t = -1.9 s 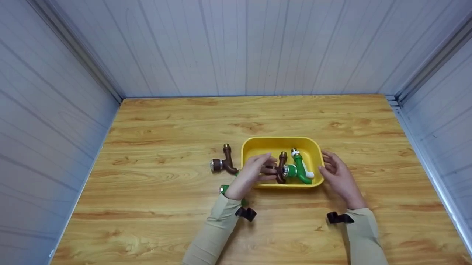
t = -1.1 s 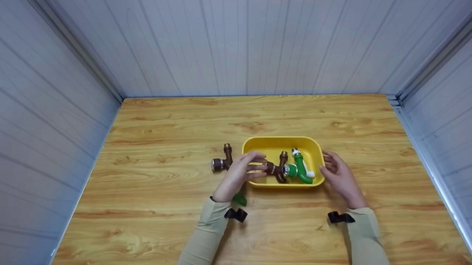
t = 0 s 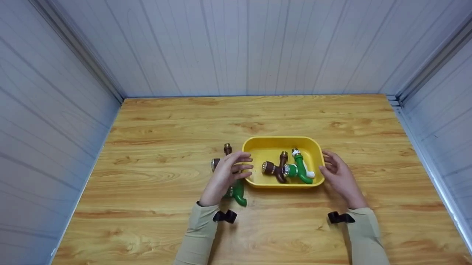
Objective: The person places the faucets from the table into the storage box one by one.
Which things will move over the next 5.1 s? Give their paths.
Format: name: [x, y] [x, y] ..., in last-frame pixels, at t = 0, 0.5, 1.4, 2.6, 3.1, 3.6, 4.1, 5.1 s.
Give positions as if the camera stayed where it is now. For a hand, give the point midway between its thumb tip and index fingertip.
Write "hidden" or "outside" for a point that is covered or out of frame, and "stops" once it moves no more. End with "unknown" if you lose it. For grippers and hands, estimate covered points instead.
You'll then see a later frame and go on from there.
left hand: [243, 152] [235, 154] [223, 160] [216, 168] [224, 176] [226, 186] stops

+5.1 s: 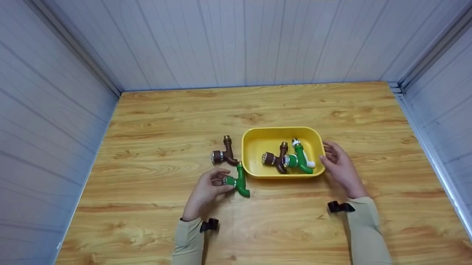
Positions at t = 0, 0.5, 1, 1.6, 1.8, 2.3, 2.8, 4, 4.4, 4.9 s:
green faucet: [238, 183] [239, 183] [237, 184] [229, 184] [228, 180] [233, 179] [235, 172] [245, 166] [251, 163] [255, 161]
left hand: [228, 179] [229, 179] [226, 178] [217, 178] [215, 176] [221, 174] [221, 169] [231, 162] [237, 159] [242, 158]

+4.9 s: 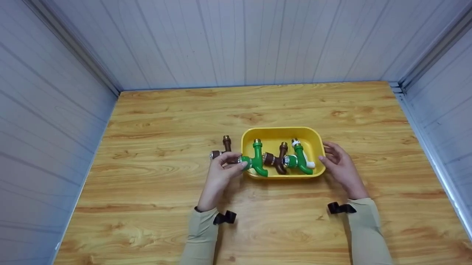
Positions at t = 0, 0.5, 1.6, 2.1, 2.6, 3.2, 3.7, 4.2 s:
green faucet: [254, 162] [262, 160] [270, 159] [272, 160] [272, 160] [274, 161] [279, 165] [279, 165]
left hand: [241, 158] [249, 155] [260, 155] [263, 156] [263, 156] [262, 156] [263, 153] [262, 152]

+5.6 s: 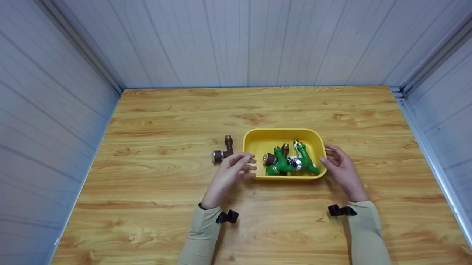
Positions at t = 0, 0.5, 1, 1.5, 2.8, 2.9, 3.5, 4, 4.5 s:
left hand: [249, 155] [242, 155] [233, 158] [230, 161] [214, 159] [213, 158] [210, 156] [208, 153] [209, 152]

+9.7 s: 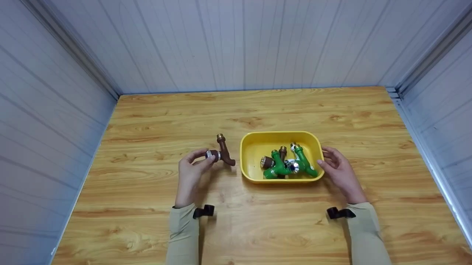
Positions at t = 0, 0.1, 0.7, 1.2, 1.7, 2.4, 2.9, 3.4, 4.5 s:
brown faucet: [221, 154] [222, 153] [229, 152] [239, 156] [247, 159] [251, 163] stops
left hand: [209, 153] [209, 153] [216, 151] [224, 153] [232, 156] [239, 158] [243, 159] [245, 158] [251, 157]

